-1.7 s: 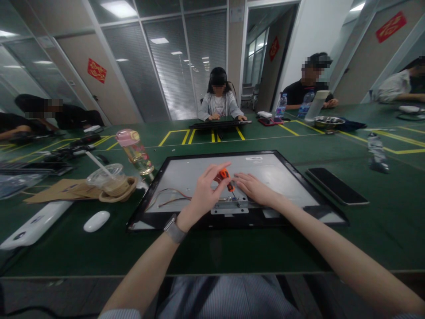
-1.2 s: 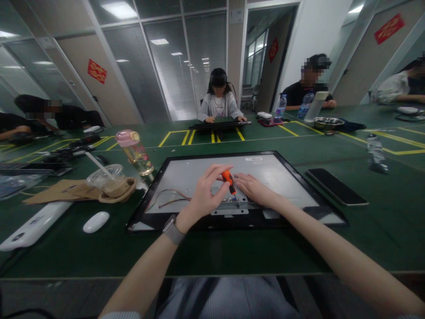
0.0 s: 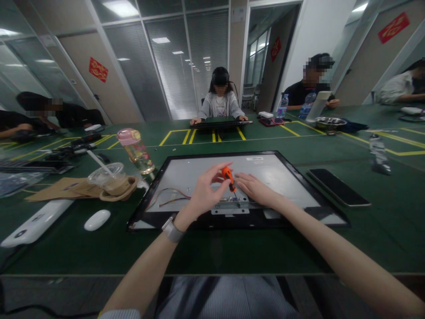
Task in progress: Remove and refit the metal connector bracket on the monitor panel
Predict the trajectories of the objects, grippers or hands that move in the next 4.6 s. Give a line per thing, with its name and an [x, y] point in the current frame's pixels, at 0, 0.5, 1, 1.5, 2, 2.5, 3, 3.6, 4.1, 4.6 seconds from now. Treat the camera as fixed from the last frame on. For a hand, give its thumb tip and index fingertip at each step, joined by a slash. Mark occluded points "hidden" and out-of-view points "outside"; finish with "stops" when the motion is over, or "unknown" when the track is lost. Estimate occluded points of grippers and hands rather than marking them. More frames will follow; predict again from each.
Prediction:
orange and black screwdriver: [230, 183] [230, 184] [229, 186] [229, 187] [228, 187] [227, 186] [228, 185] [226, 180] [218, 179] [219, 180]
left hand: [229, 181]/[233, 164] [230, 181]/[230, 168] [232, 182]/[229, 174] [231, 184]/[233, 173] [238, 188]/[228, 182] [230, 185]/[227, 179] [229, 188]/[230, 175] [228, 180]/[228, 162] [225, 181]/[222, 165] [226, 181]/[222, 166]

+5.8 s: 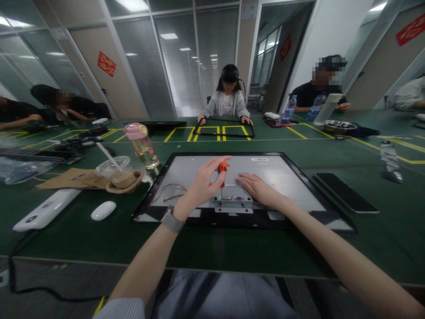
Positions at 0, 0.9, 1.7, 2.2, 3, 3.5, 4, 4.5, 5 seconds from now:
orange and black screwdriver: [222, 179] [224, 179] [224, 179] [223, 180] [222, 179] [219, 178] [196, 163] [188, 177] [182, 180]
left hand: [226, 173]/[233, 161] [227, 175]/[235, 164] [227, 176]/[235, 161] [223, 170]/[235, 163] [227, 178]/[227, 166] [229, 177]/[221, 166] [202, 164]/[202, 158] [197, 178]/[196, 175] [218, 205]/[220, 187]
right hand: [242, 183]/[236, 180] [241, 183]/[236, 180] [241, 183]/[236, 180] [241, 184]/[236, 180] [241, 183]/[235, 180] [241, 183]/[236, 180] [242, 182]/[236, 180] [242, 185]/[237, 182] [248, 205]/[243, 187]

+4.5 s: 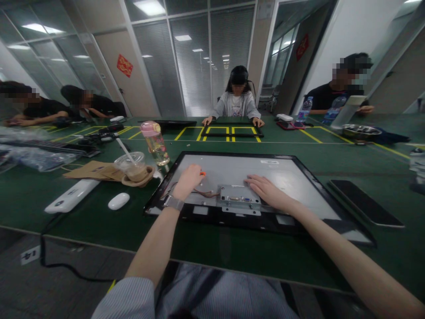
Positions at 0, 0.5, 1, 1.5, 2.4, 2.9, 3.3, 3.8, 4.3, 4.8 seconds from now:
metal connector bracket: [240, 196] [241, 195] [240, 183] [240, 183] [240, 195] stops
left hand: [205, 176]/[204, 174] [225, 204]/[228, 187] [226, 191]/[229, 176] [226, 191]/[229, 177] [224, 204]/[231, 186] [224, 204]/[231, 188] [230, 204]/[233, 186] [229, 204]/[237, 188] [214, 173]/[216, 167] [200, 173]/[202, 174]
right hand: [250, 186]/[244, 183] [256, 207]/[251, 188] [254, 190]/[250, 176] [252, 192]/[247, 178] [257, 206]/[251, 188] [256, 207]/[252, 190] [253, 207]/[246, 189] [252, 206]/[245, 191] [253, 205]/[235, 194] [249, 201]/[239, 185]

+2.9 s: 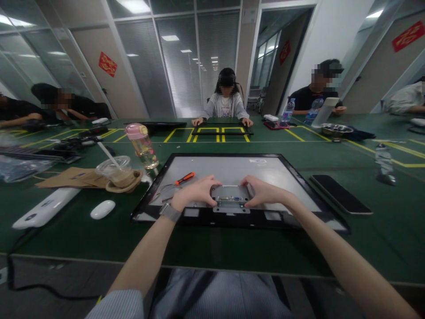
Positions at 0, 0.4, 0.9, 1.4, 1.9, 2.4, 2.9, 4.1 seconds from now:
orange and black screwdriver: [182, 180] [182, 180] [182, 180] [185, 180] [187, 180] [248, 179] [254, 177] [247, 180]
left hand: [215, 205]/[222, 188] [221, 204]/[224, 186] [220, 204]/[228, 188] [205, 175]/[206, 169] [191, 175]/[193, 176] [240, 186]/[242, 177] [213, 183]/[214, 174] [214, 182]/[214, 173]
right hand: [247, 206]/[242, 190] [243, 206]/[236, 188] [242, 205]/[235, 191] [243, 204]/[226, 195] [239, 200]/[229, 185] [245, 181]/[243, 166] [253, 170]/[254, 159] [253, 176]/[247, 166]

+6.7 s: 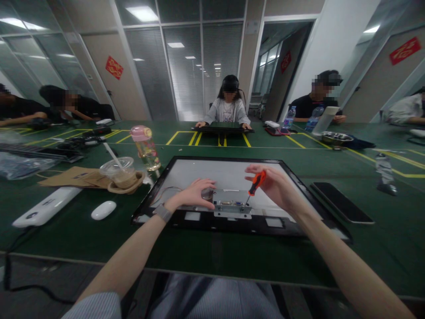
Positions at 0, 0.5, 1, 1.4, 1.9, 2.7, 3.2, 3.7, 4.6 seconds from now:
right hand: [264, 172]/[258, 175] [260, 176]/[261, 175] [261, 177]/[259, 172] [265, 175]/[261, 173] [261, 180]/[259, 174] [262, 173]/[254, 168] [263, 173]/[254, 171] [262, 179]/[262, 177] [261, 179]/[257, 175]

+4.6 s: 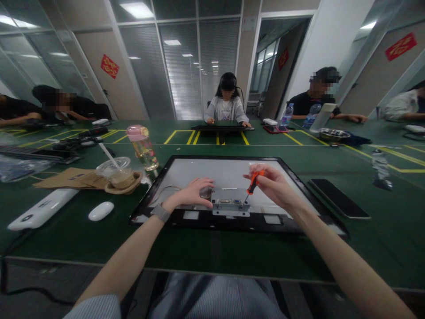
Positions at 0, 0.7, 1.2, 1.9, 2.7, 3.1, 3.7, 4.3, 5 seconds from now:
right hand: [258, 177]/[255, 173] [257, 178]/[259, 174] [261, 165]/[252, 163] [256, 178]/[255, 173] [260, 172]/[255, 171] [260, 172]/[255, 168] [262, 171]/[258, 170] [260, 177]/[258, 175] [261, 172]/[258, 169]

